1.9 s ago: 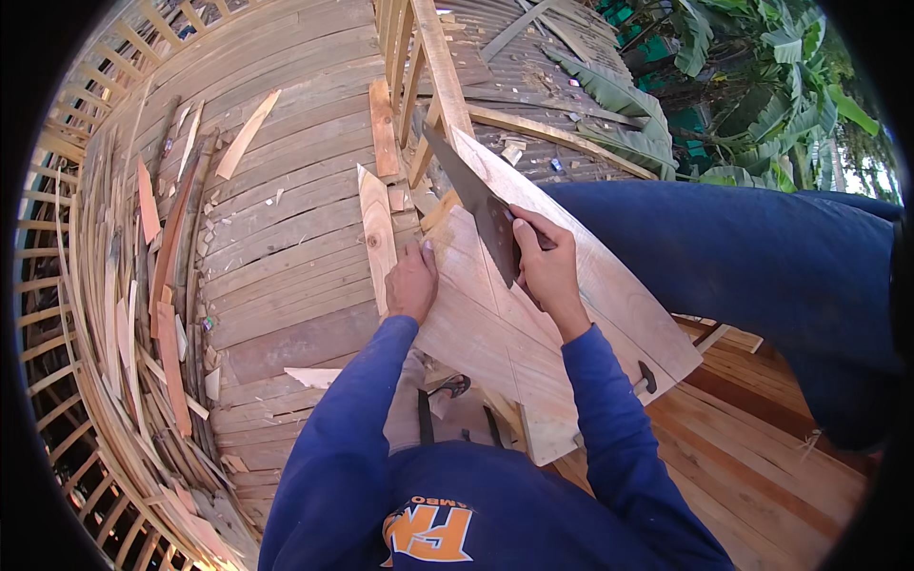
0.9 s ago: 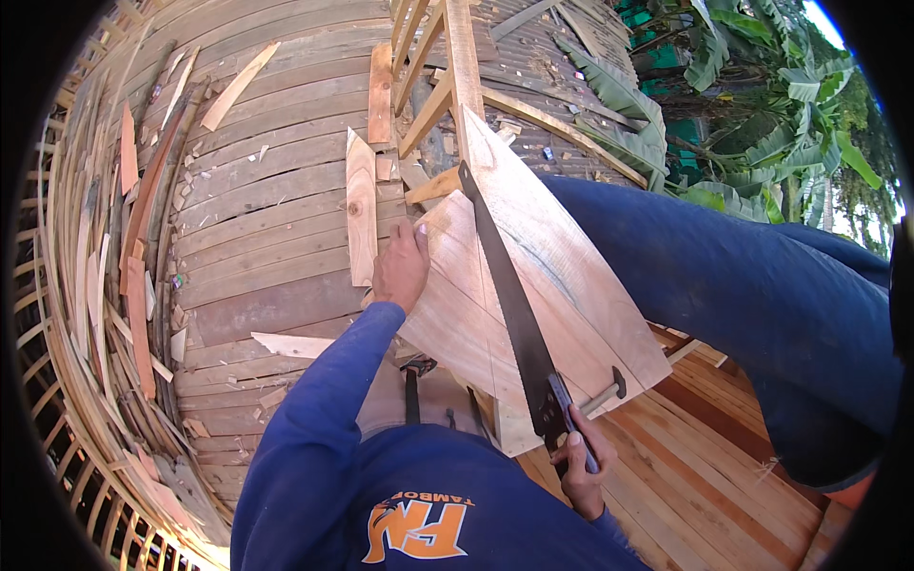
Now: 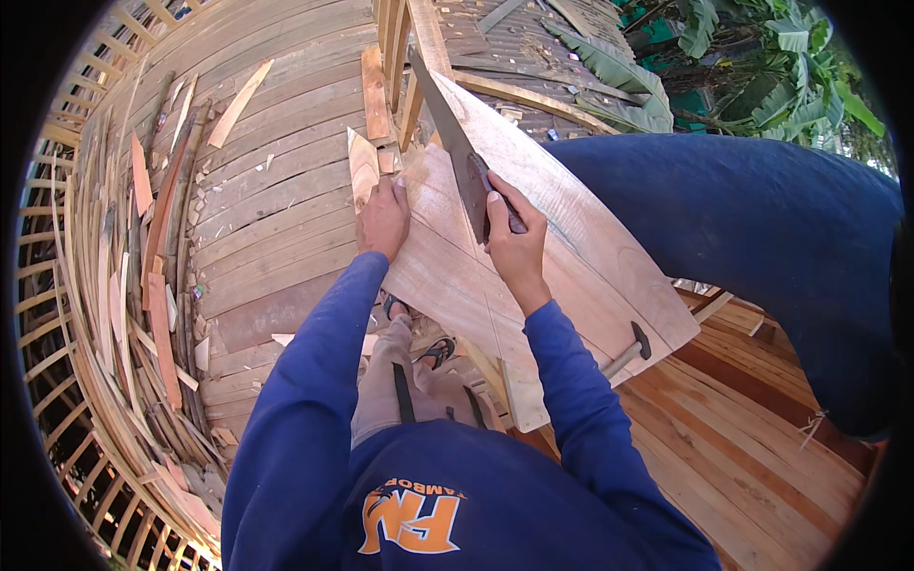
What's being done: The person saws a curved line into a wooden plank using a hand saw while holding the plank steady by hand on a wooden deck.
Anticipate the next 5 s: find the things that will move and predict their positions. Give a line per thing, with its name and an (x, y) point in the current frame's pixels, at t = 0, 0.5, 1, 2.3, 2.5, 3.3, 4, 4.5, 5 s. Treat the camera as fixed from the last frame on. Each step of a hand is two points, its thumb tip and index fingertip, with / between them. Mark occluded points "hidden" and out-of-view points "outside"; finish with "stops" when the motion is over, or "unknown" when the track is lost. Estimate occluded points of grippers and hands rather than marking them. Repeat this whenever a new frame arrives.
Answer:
hand saw with dark red handle: (463, 164) (477, 187) (495, 298) (477, 206) (476, 218) (489, 298) (489, 286) (489, 301) (476, 247)
right hand: (494, 207)/(491, 186) (504, 240)/(503, 217) (537, 397)/(535, 374) (501, 275)/(501, 247) (504, 280)/(503, 254) (529, 399)/(529, 371) (526, 380)/(525, 351) (529, 399)/(528, 371) (509, 308)/(506, 280)

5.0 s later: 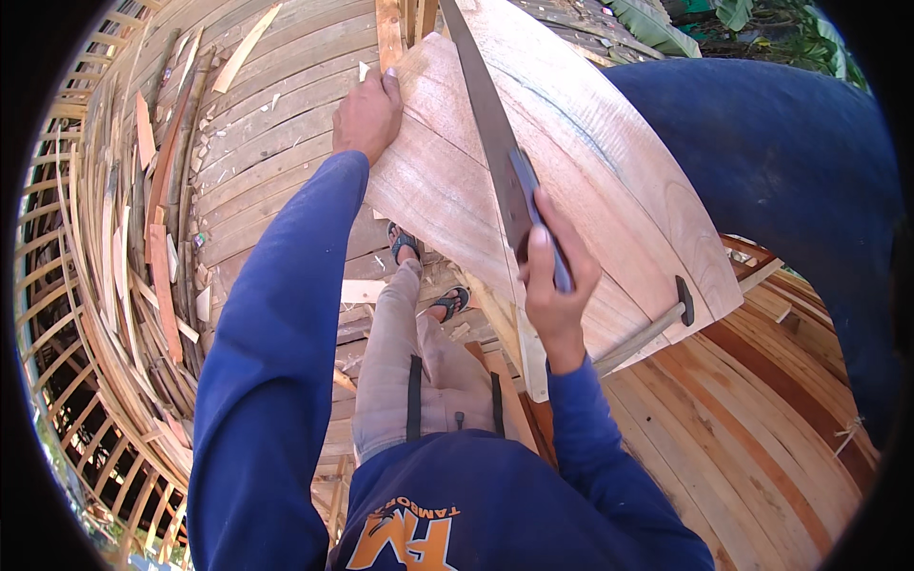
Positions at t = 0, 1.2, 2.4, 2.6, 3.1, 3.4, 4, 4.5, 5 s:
hand saw with dark red handle: (500, 150) (512, 207) (505, 178) (515, 250) (510, 204) (499, 122) (499, 135) (508, 207) (514, 241)
right hand: (540, 236)/(538, 199) (548, 315)/(550, 280) (541, 271)/(544, 233) (554, 373)/(558, 338) (551, 313)/(553, 276) (531, 200)/(532, 162) (532, 221)/(537, 184) (549, 307)/(550, 268) (553, 368)/(558, 329)

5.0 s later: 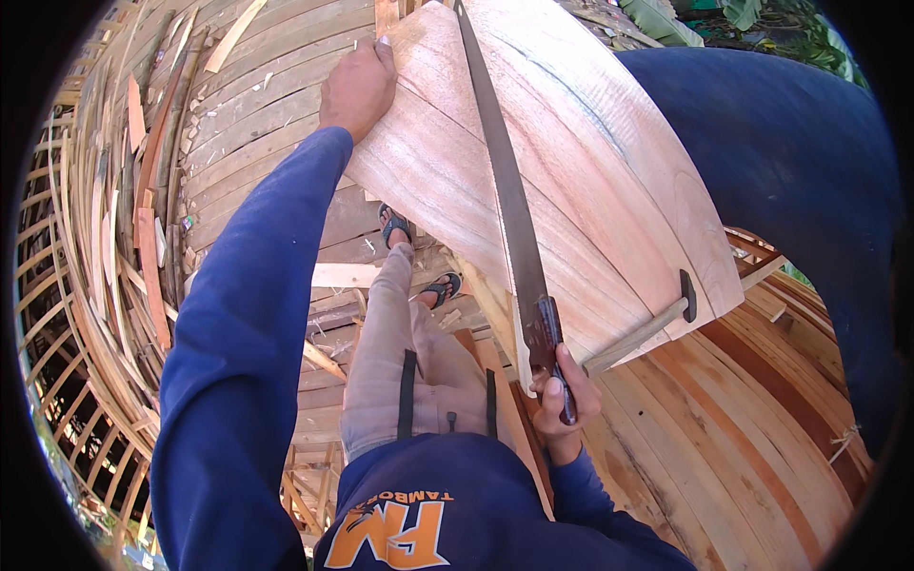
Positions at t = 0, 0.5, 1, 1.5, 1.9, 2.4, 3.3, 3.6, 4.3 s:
hand saw with dark red handle: (516, 221) (508, 183) (511, 158) (518, 216) (501, 135) (514, 169) (515, 183) (517, 173) (517, 186)
right hand: (554, 362)/(561, 320) (546, 301)/(550, 259) (545, 255)/(551, 214) (554, 349)/(565, 306) (537, 221)/(538, 176) (532, 229)/(546, 181) (542, 283)/(550, 228) (550, 278)/(555, 227) (548, 307)/(556, 256)

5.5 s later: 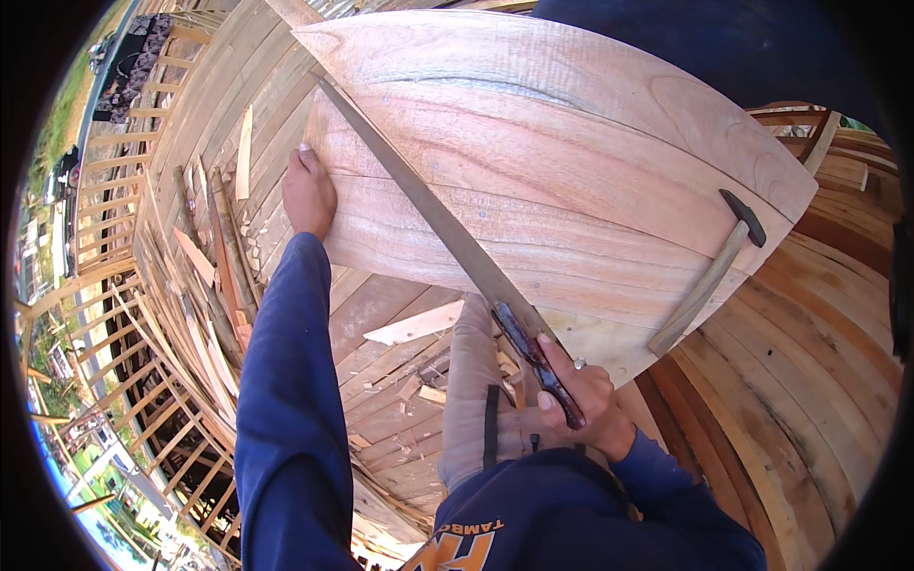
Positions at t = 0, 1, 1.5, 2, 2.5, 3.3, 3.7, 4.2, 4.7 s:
hand saw with dark red handle: (460, 246) (458, 196) (465, 211) (445, 220) (426, 220) (428, 217) stops
right hand: (545, 390)/(548, 334) (577, 307)/(565, 264) (579, 297)/(561, 299) (554, 312)/(536, 321) (548, 321)/(527, 314) (541, 323)/(528, 315) (543, 323)/(528, 314) (544, 321)/(524, 316) (544, 320)/(528, 325)

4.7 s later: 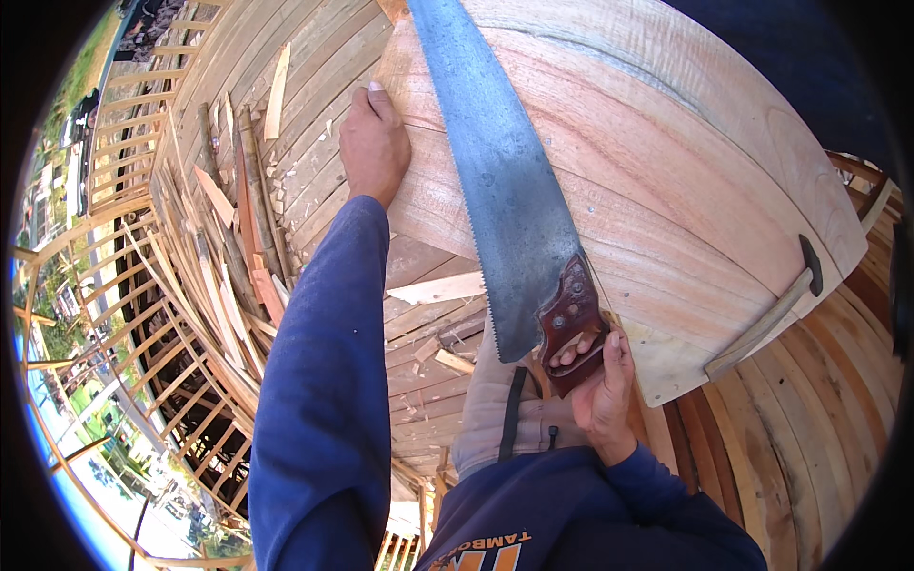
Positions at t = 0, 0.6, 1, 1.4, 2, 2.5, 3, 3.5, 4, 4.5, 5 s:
hand saw with dark red handle: (508, 188) (511, 186) (528, 189) (552, 197) (557, 207) (576, 213) (560, 218) (557, 209) (494, 144) (457, 65) (506, 104)
right hand: (619, 332)/(600, 332) (618, 333)/(599, 319) (638, 354)/(619, 322) (628, 394)/(649, 337) (623, 397)/(645, 354) (632, 395)/(652, 357) (617, 399)/(640, 356) (616, 393)/(630, 363) (596, 339)/(603, 305) (544, 217)/(546, 168) (600, 287)/(604, 253)

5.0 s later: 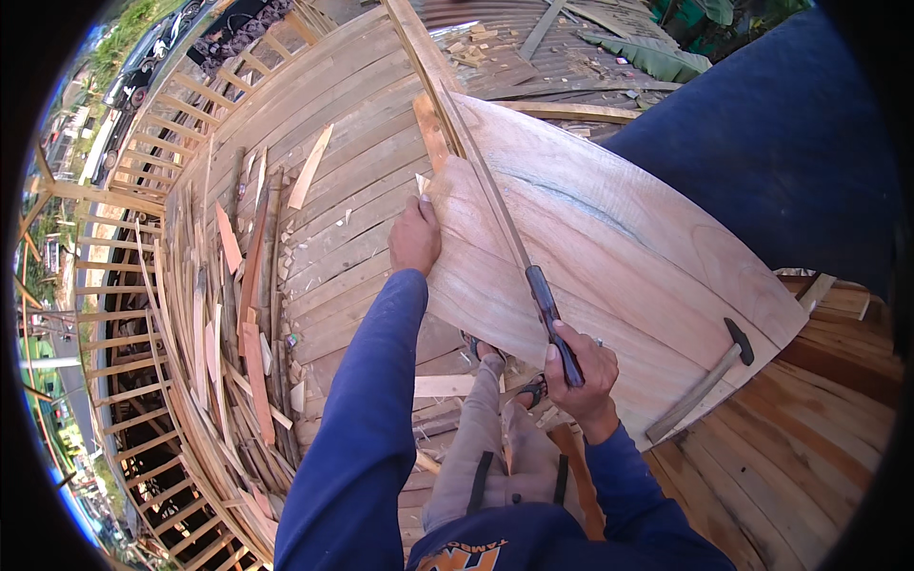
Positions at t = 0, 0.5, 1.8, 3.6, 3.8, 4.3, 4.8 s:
hand saw with dark red handle: (510, 228) (524, 267) (480, 194) (522, 278) (528, 283) (538, 309) (525, 274)
right hand: (555, 348)/(558, 322) (575, 410)/(580, 389) (512, 263)/(517, 238) (564, 375)/(569, 357) (573, 389)/(579, 369) (580, 433)/(585, 414) (568, 368)/(573, 348)

